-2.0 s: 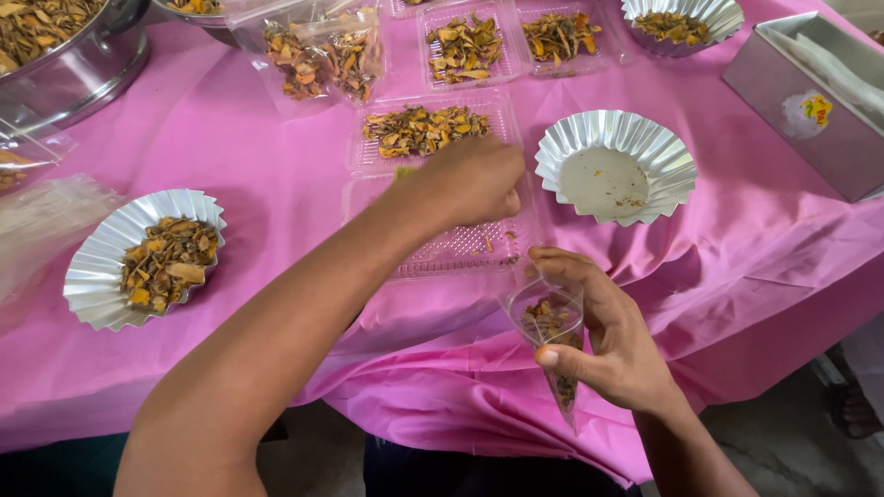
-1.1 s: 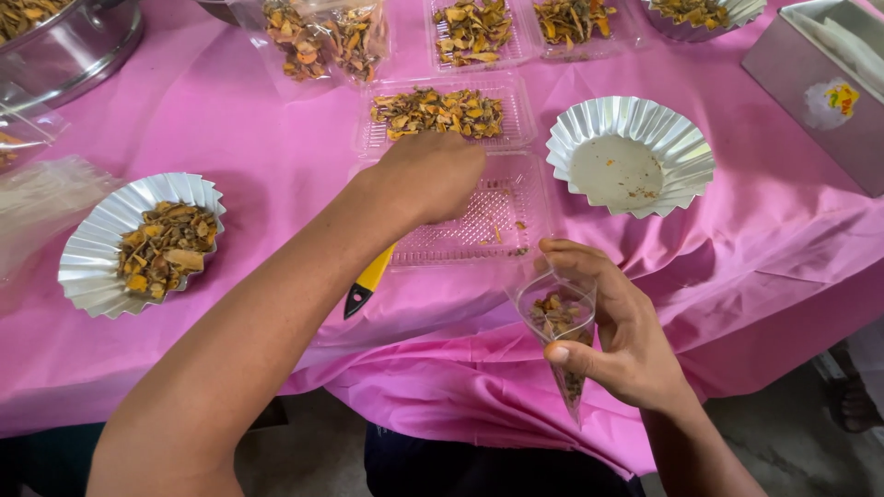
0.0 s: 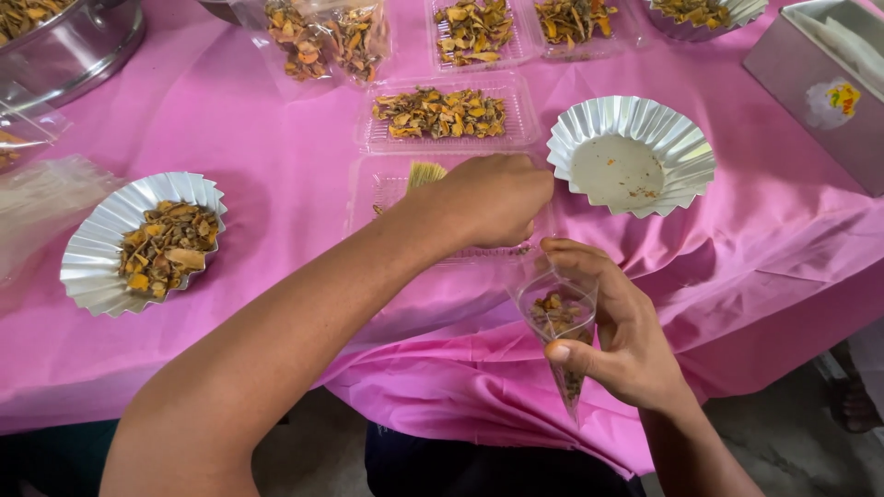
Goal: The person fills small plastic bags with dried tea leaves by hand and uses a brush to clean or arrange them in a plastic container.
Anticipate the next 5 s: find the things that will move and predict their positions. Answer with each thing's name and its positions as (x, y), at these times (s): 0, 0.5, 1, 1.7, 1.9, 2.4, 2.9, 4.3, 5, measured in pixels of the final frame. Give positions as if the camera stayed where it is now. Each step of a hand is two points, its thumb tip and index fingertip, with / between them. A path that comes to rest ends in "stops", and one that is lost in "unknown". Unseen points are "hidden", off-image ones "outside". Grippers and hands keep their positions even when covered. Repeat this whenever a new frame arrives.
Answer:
small clear zip bag of dried tea: (562, 335) (563, 336) (564, 336) (562, 332) (562, 333) (561, 338) (739, 421) (568, 392) (563, 389)
left hand: (510, 216)/(512, 216) (533, 241)/(506, 264) (479, 224)/(484, 231) (500, 236)/(501, 250) (502, 239)/(500, 252) (551, 277)/(525, 284) (424, 316)/(392, 269) (335, 225)/(364, 229) (501, 353)/(493, 350)
right hand: (549, 347)/(547, 261) (550, 348)/(548, 262) (559, 351)/(552, 263) (556, 349)/(549, 264) (556, 349)/(550, 263) (559, 354)/(553, 258) (783, 443)/(805, 319) (594, 390)/(576, 335) (577, 413)/(560, 349)

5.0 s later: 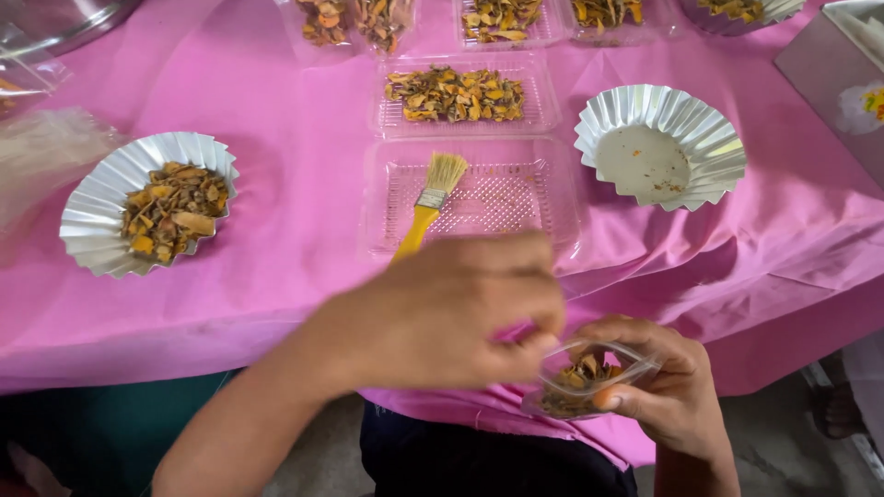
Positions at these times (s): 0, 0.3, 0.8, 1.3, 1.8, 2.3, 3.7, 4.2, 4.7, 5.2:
small clear zip bag of dried tea: (587, 378) (589, 384) (577, 396) (566, 410) (561, 410) (554, 419) (566, 380) (613, 341) (675, 352) (606, 388)
left hand: (534, 337)/(525, 334) (576, 354)/(571, 330) (562, 364)/(561, 359) (553, 364)/(552, 369) (549, 363)/(547, 369) (553, 367)/(555, 373) (509, 347)/(527, 330) (518, 358)/(517, 294) (569, 370)/(568, 380) (546, 341)/(542, 354)
right hand: (601, 402)/(585, 337) (598, 398)/(590, 336) (588, 363)/(582, 354) (580, 368)/(567, 362) (577, 370)/(568, 361) (580, 377)/(558, 361) (565, 416)/(539, 352) (632, 358)/(578, 293) (761, 398)/(639, 282) (584, 349)/(561, 344)

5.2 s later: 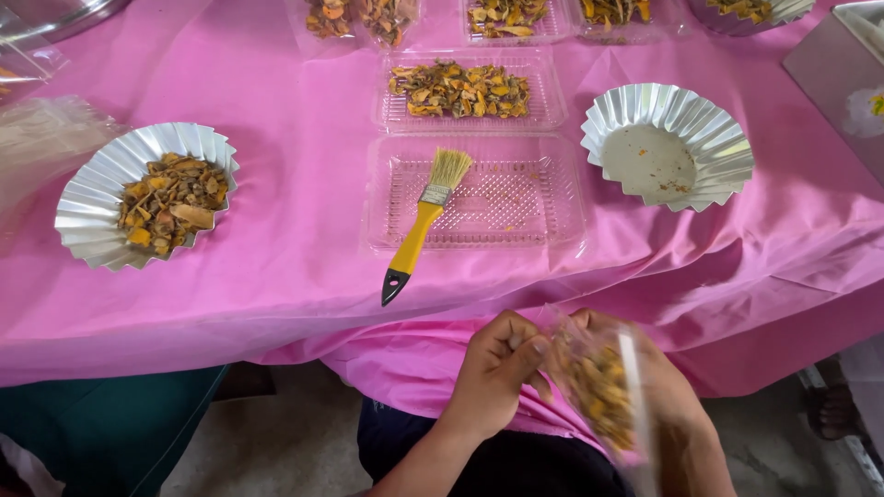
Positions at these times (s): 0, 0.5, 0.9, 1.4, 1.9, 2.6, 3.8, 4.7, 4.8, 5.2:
small clear zip bag of dried tea: (602, 387) (584, 357) (581, 357) (508, 392) (582, 420) (541, 406) outside outside outside outside
left hand: (543, 339)/(539, 352) (515, 338)/(515, 348) (533, 382)/(509, 404) (531, 426)/(480, 437) (549, 395)/(543, 348) (523, 406)/(516, 405) (362, 281)/(378, 264) outside outside outside
right hand: (581, 348)/(558, 342) (599, 326)/(576, 324) (668, 336)/(650, 346) (720, 358)/(670, 331) (591, 376)/(588, 383) (652, 412)/(602, 339) (675, 397)/(634, 334) (631, 365)/(606, 338) (631, 364)/(605, 339) (625, 358)/(602, 336)

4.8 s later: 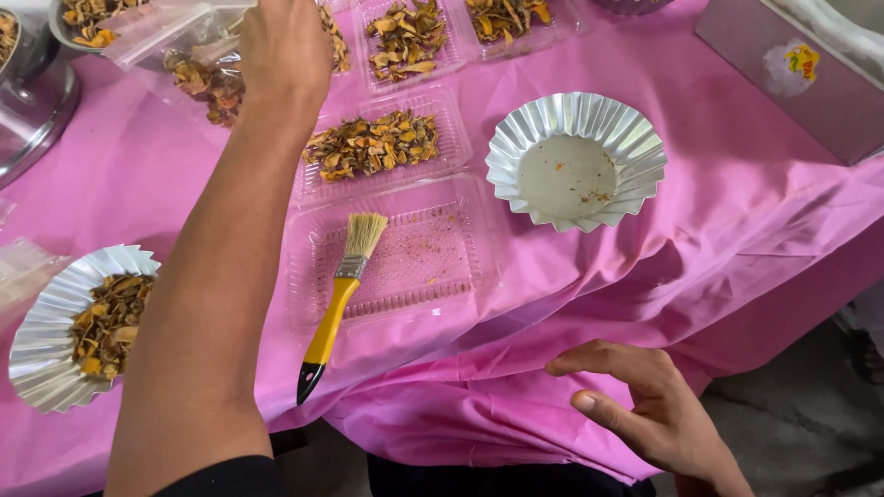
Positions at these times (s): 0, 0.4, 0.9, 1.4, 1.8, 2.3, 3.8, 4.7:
yellow-handled paintbrush: (343, 297) (343, 297) (343, 297) (352, 294) (243, 326) (201, 347) outside (251, 429)
empty fluted metal tin: (576, 162) (576, 162) (576, 162) (592, 165) (502, 187) (437, 98) (570, 151) (570, 151)
clear hinged plastic container with dried tea: (383, 193) (383, 193) (383, 193) (383, 193) (383, 193) (383, 193) (364, 306) (357, 275)
left hand: (285, 30)/(307, 33) (304, 39)/outside (314, 67)/(269, 87) (369, 359)/(350, 307) (241, 382)/(223, 353) (203, 420)/(189, 387) (301, 460)/(289, 411) (249, 350)/(184, 314)
right hand: (572, 396)/(549, 370) (567, 390)/(546, 368) (643, 243)/(653, 220) (642, 220)/(632, 216) (592, 230)/(594, 229) (536, 162)/(529, 170) (486, 295)/(466, 279) (488, 340)/(476, 311)

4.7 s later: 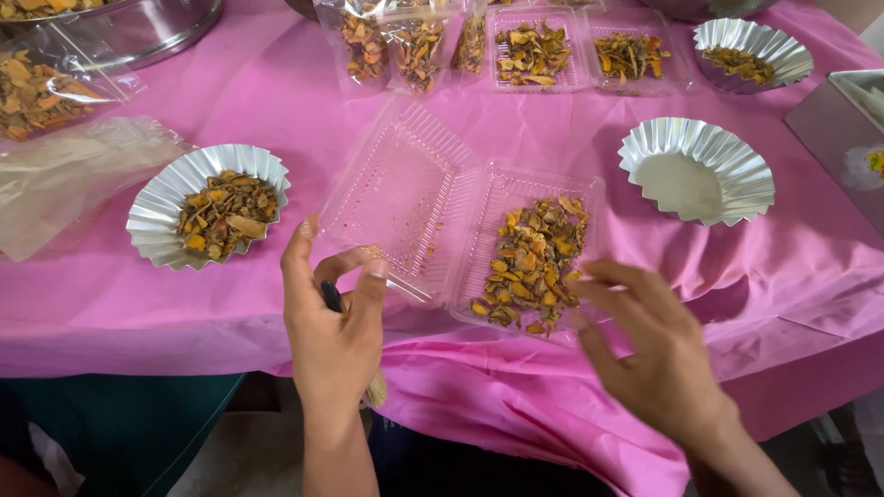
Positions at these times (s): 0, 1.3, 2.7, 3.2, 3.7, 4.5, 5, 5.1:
yellow-handled paintbrush: (352, 338) (413, 341) (395, 310) (412, 279) (322, 312) (345, 372) (381, 368) (372, 368)
empty fluted metal tin: (696, 170) (696, 170) (696, 170) (696, 170) (696, 170) (694, 162) (538, 95) (528, 98)
clear hinged plastic container with dried tea: (466, 232) (535, 209) (507, 178) (520, 170) stops
left hand: (376, 265)/(318, 221) (450, 277)/(441, 263) (450, 297)/(418, 245) (430, 268)/(435, 242) (262, 308)/(255, 264) (319, 331)/(332, 318) (368, 341)/(382, 314) (384, 333)/(391, 309)
right hand: (572, 318)/(570, 289) (613, 283)/(602, 287) (520, 335)/(505, 332) (610, 298)/(618, 273) (586, 244)/(575, 231) (703, 213)/(708, 201) (555, 155)/(552, 131) (565, 174)/(565, 127)

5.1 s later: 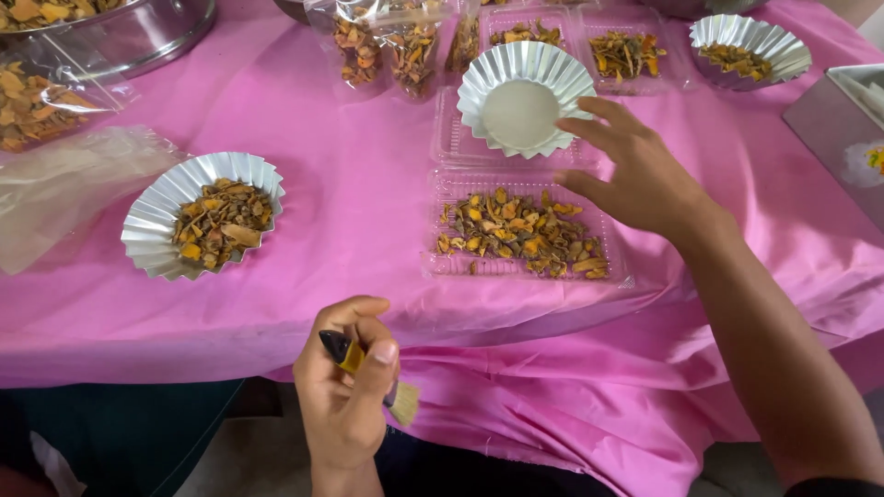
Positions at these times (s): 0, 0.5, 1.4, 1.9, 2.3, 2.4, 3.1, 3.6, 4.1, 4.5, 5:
yellow-handled paintbrush: (370, 374) (409, 306) (430, 312) (436, 309) (451, 323) (454, 330) (384, 286) (448, 157) (471, 174) (484, 184) (477, 182)
clear hinged plastic container with dried tea: (522, 173) (522, 173) (522, 173) (522, 173) (529, 186) (530, 200) stops
dried brown tea piece: hidden hidden hidden hidden hidden hidden (570, 257) (566, 137) (576, 159) stops
left hand: (382, 339)/(389, 314) (435, 293)/(427, 246) (453, 301)/(447, 254) (449, 308)/(451, 269) (456, 323)/(466, 292) (456, 336)/(474, 294) (306, 330)/(345, 289) (421, 164)/(433, 159) (423, 164)/(465, 165) (448, 167)/(473, 180) (445, 175)/(476, 186)
right hand: (563, 175)/(563, 128) (586, 143)/(561, 126) (591, 133)/(574, 130) (599, 160)/(586, 131) (610, 244)/(612, 194) (625, 246)/(625, 199) (561, 268)/(557, 266) (583, 143)/(582, 138) (592, 161)/(593, 158) (582, 173)/(581, 167) (579, 167)/(570, 158)

